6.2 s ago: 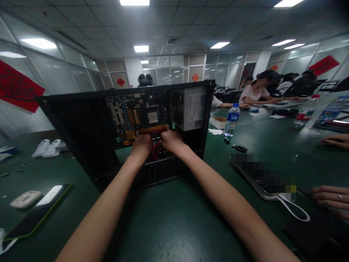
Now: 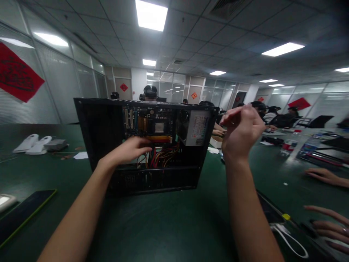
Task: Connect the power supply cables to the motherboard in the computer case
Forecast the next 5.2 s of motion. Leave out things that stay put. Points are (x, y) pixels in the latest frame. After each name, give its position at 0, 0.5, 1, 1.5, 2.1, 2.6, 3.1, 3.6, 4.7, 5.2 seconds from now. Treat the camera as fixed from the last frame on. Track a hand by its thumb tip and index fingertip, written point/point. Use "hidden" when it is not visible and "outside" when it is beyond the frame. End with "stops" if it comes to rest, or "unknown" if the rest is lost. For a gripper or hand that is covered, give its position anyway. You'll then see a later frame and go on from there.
multicolored power cable bundle with black connector: (159, 156) (148, 136) (171, 147) (160, 148) (155, 145) (151, 143) (149, 143) (150, 142) (149, 144) (148, 145)
left hand: (152, 149)/(153, 146) (148, 131)/(145, 124) (149, 154)/(147, 152) (154, 151)/(153, 138) (151, 148)/(154, 126) (145, 149)/(151, 127) (145, 150)/(151, 129) (147, 151)/(152, 131) (145, 154)/(152, 134) (147, 156)/(152, 135)
right hand: (249, 104)/(231, 117) (140, 140)/(142, 136) (165, 128)/(170, 140) (151, 146)/(157, 152) (147, 144)/(153, 150) (141, 149)/(144, 150) (142, 148)/(142, 149) (143, 149)/(142, 149) (144, 152)/(142, 150) (145, 155)/(143, 153)

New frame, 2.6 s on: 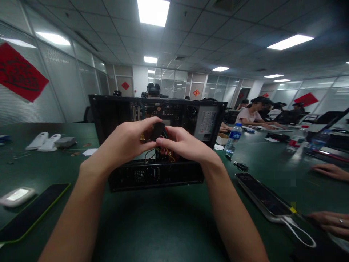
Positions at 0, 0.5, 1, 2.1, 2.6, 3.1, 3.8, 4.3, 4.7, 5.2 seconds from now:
multicolored power cable bundle with black connector: (162, 137) (160, 137) (161, 136) (159, 138) (159, 139) (163, 145) (160, 153) (165, 148) (164, 151) (162, 152)
left hand: (156, 142)/(161, 122) (155, 143)/(161, 123) (158, 145)/(163, 126) (156, 148)/(162, 129) (157, 149)/(161, 130) (161, 152)/(159, 133) (152, 151)/(155, 139) (160, 144)/(157, 149) (163, 150)/(160, 158) (159, 152)/(156, 159)
right hand: (154, 142)/(156, 143) (153, 142)/(153, 142) (155, 142)/(153, 143) (155, 146)/(153, 144) (156, 148)/(154, 146) (161, 131)/(159, 138) (152, 149)/(145, 147) (164, 139)/(161, 135) (167, 146)/(164, 144) (167, 149)/(166, 146)

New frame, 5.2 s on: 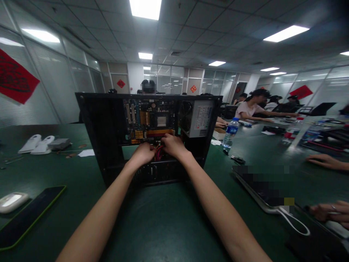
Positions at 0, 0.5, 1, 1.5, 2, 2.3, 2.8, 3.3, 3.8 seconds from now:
left hand: (156, 150)/(154, 157) (156, 150)/(153, 157) (154, 149)/(153, 156) (155, 150)/(153, 156) (158, 146)/(156, 153) (157, 144)/(157, 149) (157, 145)/(157, 150) (156, 145)/(157, 151) (157, 143)/(160, 146)

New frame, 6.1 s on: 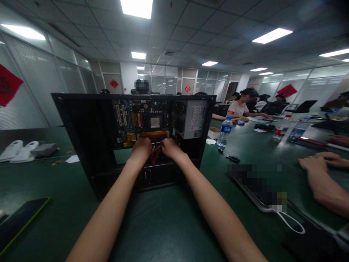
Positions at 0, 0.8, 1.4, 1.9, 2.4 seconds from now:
right hand: (163, 146)/(161, 148) (164, 146)/(161, 147) (163, 146)/(161, 147) (162, 145)/(161, 147) (157, 124)/(159, 132)

